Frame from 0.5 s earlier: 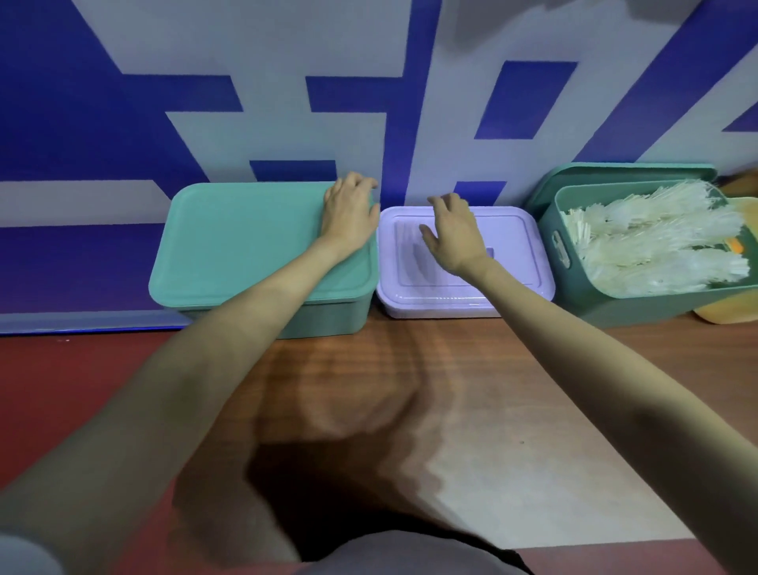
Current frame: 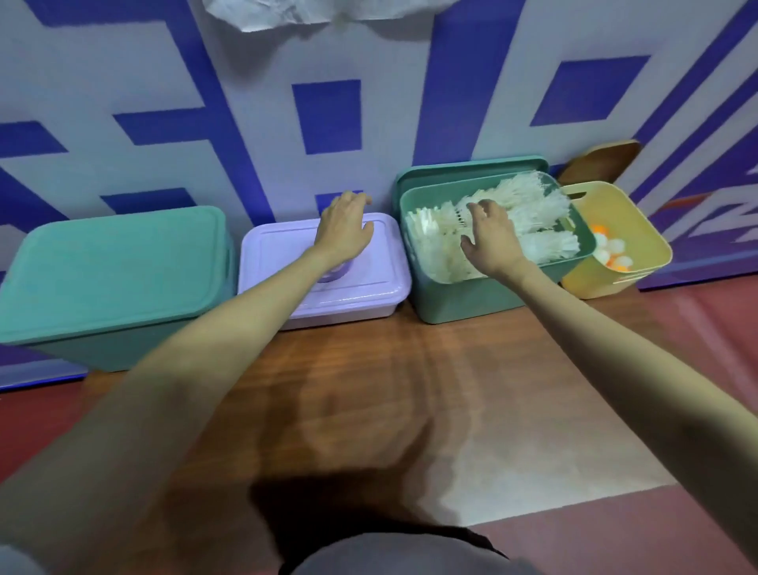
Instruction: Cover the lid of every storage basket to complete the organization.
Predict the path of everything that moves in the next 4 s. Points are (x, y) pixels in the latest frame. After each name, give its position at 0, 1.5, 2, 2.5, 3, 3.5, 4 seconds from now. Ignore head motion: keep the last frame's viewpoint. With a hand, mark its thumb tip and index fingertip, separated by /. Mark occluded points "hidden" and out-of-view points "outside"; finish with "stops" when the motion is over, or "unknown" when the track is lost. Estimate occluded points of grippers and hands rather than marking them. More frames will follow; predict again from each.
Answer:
green rectangular basket lid: (471, 172) (460, 169) (507, 146) (505, 216) (498, 222) stops
left hand: (364, 224)/(363, 205) (413, 166)/(413, 165) (453, 134)/(450, 129) (452, 275)/(453, 256) (445, 287)/(451, 269) (436, 295)/(453, 273) (421, 311)/(442, 280)
right hand: (466, 238)/(473, 208) (520, 157)/(512, 156) (585, 115)/(578, 105) (568, 253)/(556, 238) (561, 272)/(548, 251) (553, 268)/(550, 254) (545, 255)/(548, 260)

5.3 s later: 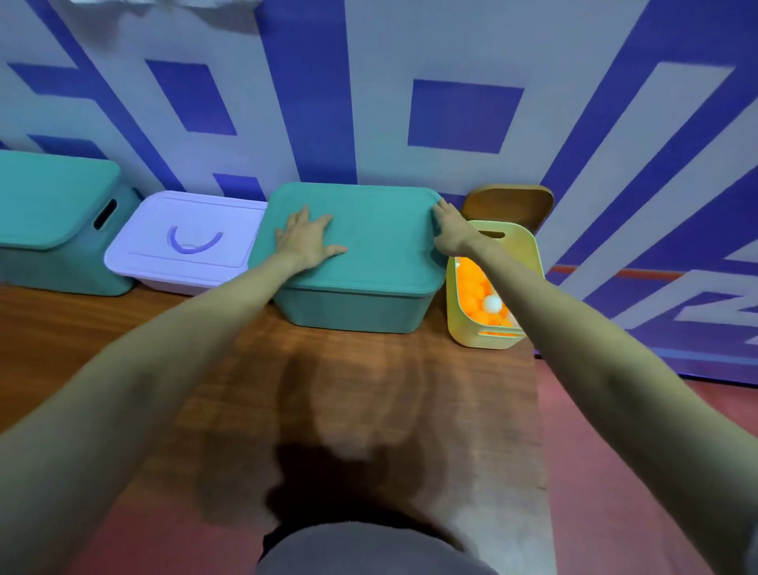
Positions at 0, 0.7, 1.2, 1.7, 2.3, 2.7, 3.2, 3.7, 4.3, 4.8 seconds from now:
tan-brown basket lid: (508, 207) (508, 207) (508, 207) (505, 202) (541, 204) (512, 259) (505, 274) stops
left hand: (344, 247)/(326, 215) (358, 239)/(335, 211) (424, 205)/(414, 184) (481, 200)/(475, 197) (509, 202)/(509, 197) (475, 291)/(483, 279) (469, 324)/(459, 321) (490, 325)/(470, 281) (487, 330)/(468, 287) (484, 326)/(464, 289)
right hand: (436, 243)/(429, 215) (430, 236)/(433, 205) (523, 208)/(524, 184) (533, 199)/(535, 192) (584, 192)/(584, 188) (551, 295)/(542, 270) (527, 338)/(527, 308) (526, 295)/(542, 276) (521, 306)/(532, 281) (502, 318)/(531, 280)

